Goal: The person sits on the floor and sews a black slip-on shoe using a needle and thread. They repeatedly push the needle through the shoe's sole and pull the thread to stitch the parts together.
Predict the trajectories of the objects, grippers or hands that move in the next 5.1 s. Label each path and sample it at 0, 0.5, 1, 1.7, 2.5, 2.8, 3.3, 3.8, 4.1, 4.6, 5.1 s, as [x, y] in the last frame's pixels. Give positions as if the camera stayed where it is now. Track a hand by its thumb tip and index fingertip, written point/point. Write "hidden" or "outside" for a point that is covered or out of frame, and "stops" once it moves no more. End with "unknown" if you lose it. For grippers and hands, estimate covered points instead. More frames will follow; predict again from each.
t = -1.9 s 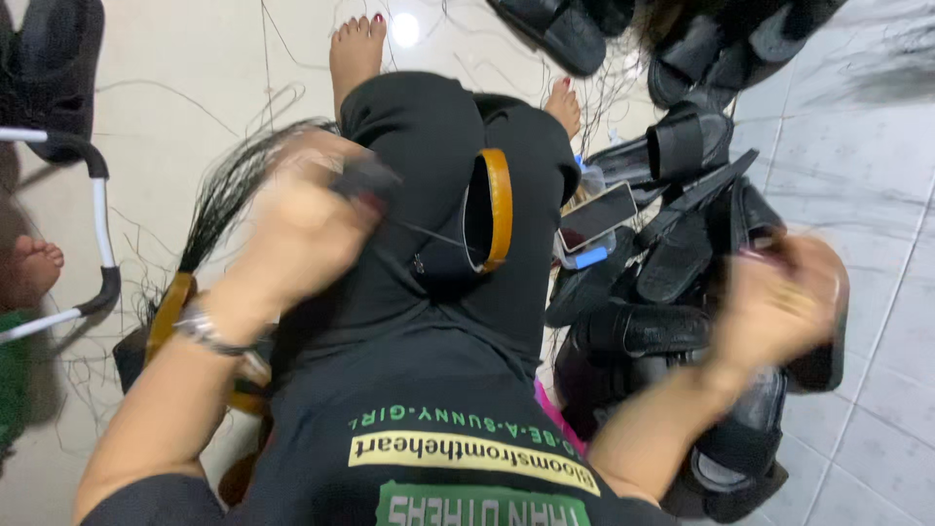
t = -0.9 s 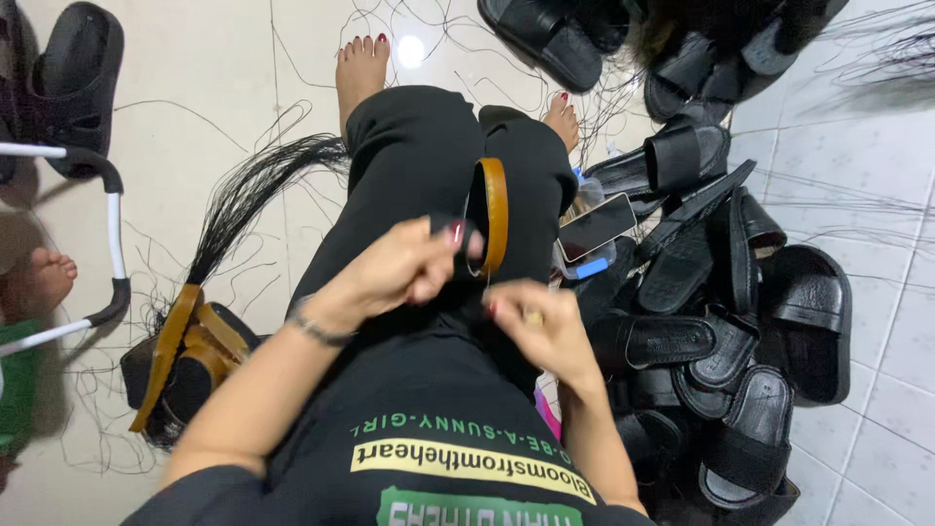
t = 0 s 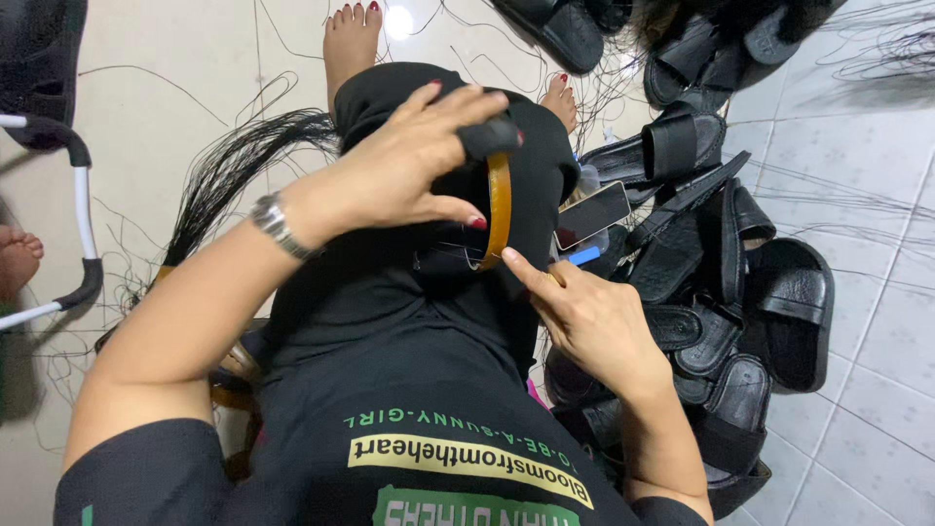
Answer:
wooden-handled sewing awl: [549, 272] [544, 272] [546, 275] [521, 272] [514, 272] [548, 297] [568, 297] [581, 291] [584, 282] [585, 277] [542, 307]
black stitching thread: [446, 248] [446, 248] [446, 248] [455, 245] [473, 248] [500, 265] [509, 279] [523, 269] [527, 262] [530, 263] [455, 251]
left hand: [475, 224]/[491, 140] [524, 224]/[496, 153] [523, 226]/[483, 157] [433, 266]/[395, 266] [462, 260]/[468, 240] [472, 270]/[482, 256] [481, 271]/[479, 223] [488, 263]/[483, 214] [491, 268]/[486, 212] [493, 256]/[491, 250] [422, 268]/[425, 250]
right hand: [535, 297]/[510, 253] [541, 299]/[525, 247] [532, 286]/[518, 253] [521, 287]/[516, 263] [513, 280]/[511, 265] [576, 336]/[534, 273] [515, 294]/[522, 293] [536, 272]/[557, 301] [542, 264]/[564, 293] [538, 262]/[565, 292] [521, 306]/[498, 296]

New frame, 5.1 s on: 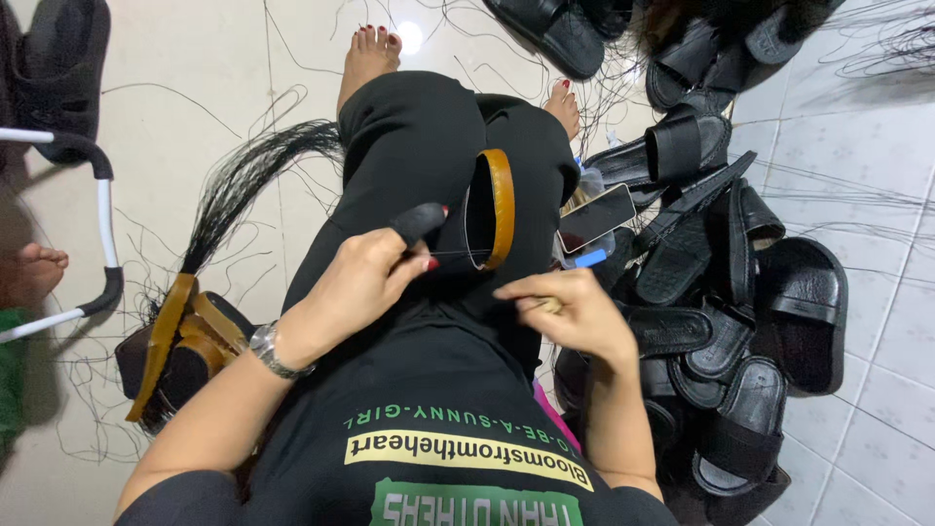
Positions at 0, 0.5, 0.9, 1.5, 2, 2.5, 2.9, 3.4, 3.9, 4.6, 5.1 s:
black slip-on shoe with tan sole: [489, 210] [489, 210] [489, 210] [489, 210] [489, 210] [489, 210] [509, 218] [505, 213] [495, 211] stops
wooden-handled sewing awl: [544, 305] [829, 316] [573, 285] [538, 270] [547, 269] [556, 267] [563, 273] [552, 267] [538, 268] [522, 268] [572, 315]
black stitching thread: [459, 253] [430, 229] [459, 252] [490, 254] [314, 268] [463, 239] [463, 239] [463, 239] [470, 244] [480, 251] [510, 274]
left hand: [426, 268]/[430, 251] [103, 97]/[67, 79] [426, 259]/[416, 255] [468, 184]/[479, 203] [229, 184]/[253, 176] [457, 218]/[454, 138] [526, 226]/[497, 160] [531, 223]/[490, 158] [490, 244]/[450, 201] [472, 259]/[473, 237] [472, 276]/[482, 217]
right hand: [523, 305]/[500, 295] [913, 292]/[917, 292] [533, 261]/[545, 228] [501, 248]/[504, 264] [549, 359]/[521, 328] [544, 289]/[513, 245] [561, 304]/[534, 244] [542, 279]/[523, 243] [524, 284]/[518, 250] [518, 280]/[517, 262] [552, 319]/[550, 273]

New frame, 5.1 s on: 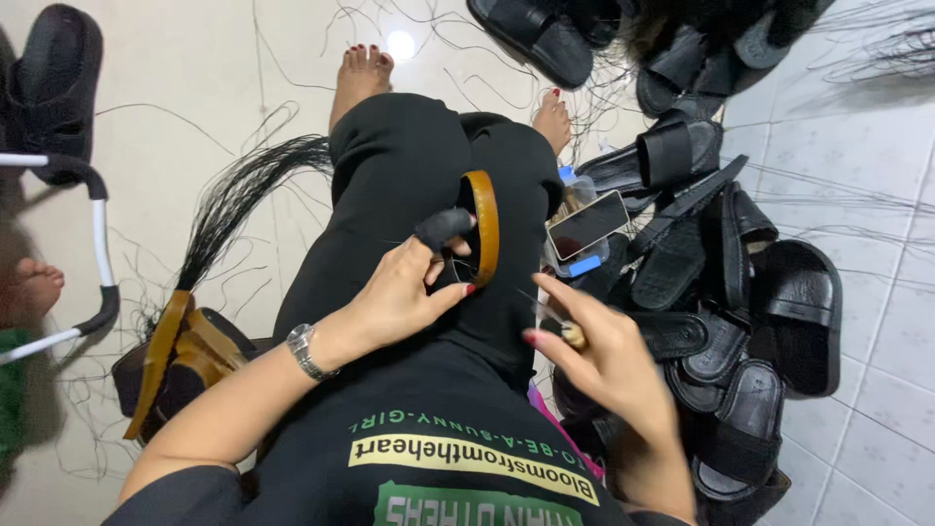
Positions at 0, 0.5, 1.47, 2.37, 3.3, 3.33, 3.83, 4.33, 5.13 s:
wooden-handled sewing awl: [564, 329] [574, 302] [886, 329] [535, 277] [535, 305] [539, 308] [524, 335] [541, 315] [559, 289]
black stitching thread: [501, 288] [515, 281] [422, 238] [483, 268] [488, 279] [496, 282] [470, 313] [321, 258] [385, 254]
left hand: [464, 290]/[472, 231] [484, 273]/[479, 230] [71, 107]/[53, 112] [454, 208]/[472, 221] [475, 284]/[454, 250] [477, 284]/[458, 246] [485, 301]/[460, 291] [91, 277]/[50, 282] [457, 229]/[465, 174]
right hand: [544, 332]/[541, 286] [529, 293]/[549, 316] outside [496, 257]/[500, 272] [499, 275]/[498, 277] [500, 280]/[499, 284] [467, 332]/[463, 327] [540, 324]/[543, 316] [558, 309]/[548, 276]

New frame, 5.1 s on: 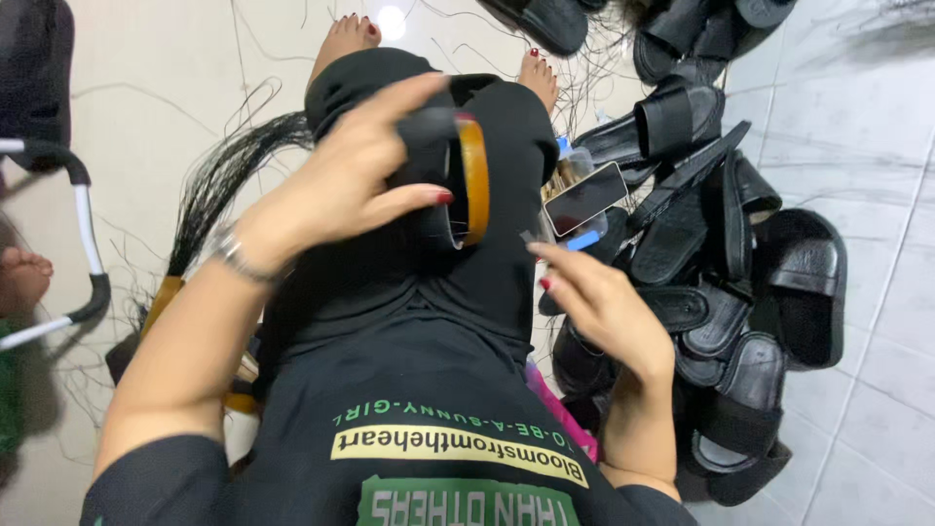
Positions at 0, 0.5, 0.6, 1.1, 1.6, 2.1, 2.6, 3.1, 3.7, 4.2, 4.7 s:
black slip-on shoe with tan sole: [466, 184] [473, 196] [475, 197] [493, 189] [489, 185] [487, 184] [468, 188] [468, 188] [468, 188] [468, 188] [478, 195]
wooden-handled sewing awl: [549, 259] [539, 240] [537, 240] [544, 242] [532, 236] [530, 233] [511, 242] [506, 249] [535, 276] [545, 275] [566, 257]
black stitching thread: [370, 230] [448, 219] [448, 219] [448, 219] [448, 219] [448, 219] [462, 236] [467, 238] [483, 248] [487, 258] [512, 254]
left hand: [438, 193]/[445, 134] [472, 193]/[496, 139] [475, 194]/[473, 151] [515, 195]/[479, 138] [515, 194]/[476, 136] [511, 194]/[471, 134] [450, 237]/[413, 220] [443, 260]/[454, 246] [459, 247]/[462, 236] [463, 241]/[459, 203] [477, 244]/[476, 230]
right hand: [549, 280]/[538, 246] [527, 262]/[497, 219] [529, 260]/[496, 218] [545, 274]/[515, 214] [531, 249]/[503, 213] [523, 242]/[502, 214] [505, 259]/[500, 229] [508, 266]/[507, 247] [549, 311]/[509, 255] [490, 272]/[496, 267] [521, 259]/[528, 262]

